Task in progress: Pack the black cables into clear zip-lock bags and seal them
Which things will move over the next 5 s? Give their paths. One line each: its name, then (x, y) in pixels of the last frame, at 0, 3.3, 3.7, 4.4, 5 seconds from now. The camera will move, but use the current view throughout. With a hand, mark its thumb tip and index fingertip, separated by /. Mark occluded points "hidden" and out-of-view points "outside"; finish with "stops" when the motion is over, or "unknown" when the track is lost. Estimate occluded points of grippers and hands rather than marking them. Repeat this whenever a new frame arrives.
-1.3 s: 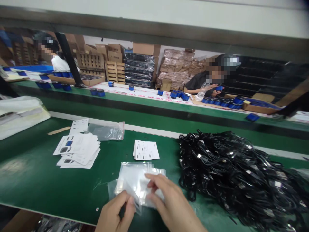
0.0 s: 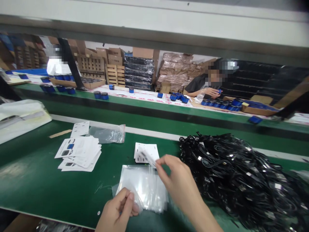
clear zip-lock bag: (127, 193) (141, 207) (138, 196) (137, 191) (136, 192)
white instruction leaflet: (148, 157) (139, 204) (138, 192) (138, 189) (137, 189)
coiled black cable: hidden hidden hidden (180, 182) (163, 207)
right hand: (160, 166)/(156, 170) (162, 213)/(157, 199) (213, 163)/(204, 152) (190, 180)/(185, 174) (170, 213)/(168, 206)

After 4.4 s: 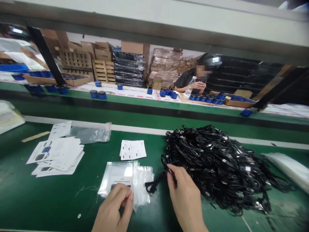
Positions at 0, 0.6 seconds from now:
coiled black cable: (162, 175) (145, 201)
right hand: (171, 172)/(168, 167) (150, 206)/(151, 199)

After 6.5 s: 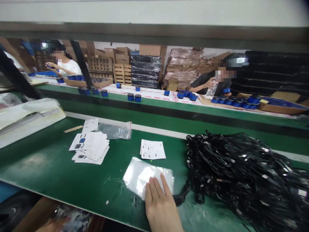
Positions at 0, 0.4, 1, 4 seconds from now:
clear zip-lock bag: hidden hidden (146, 182) (145, 192)
right hand: (151, 196)/(145, 186) (151, 202)/(142, 192) (160, 194)/(156, 184) (159, 198)/(154, 203)

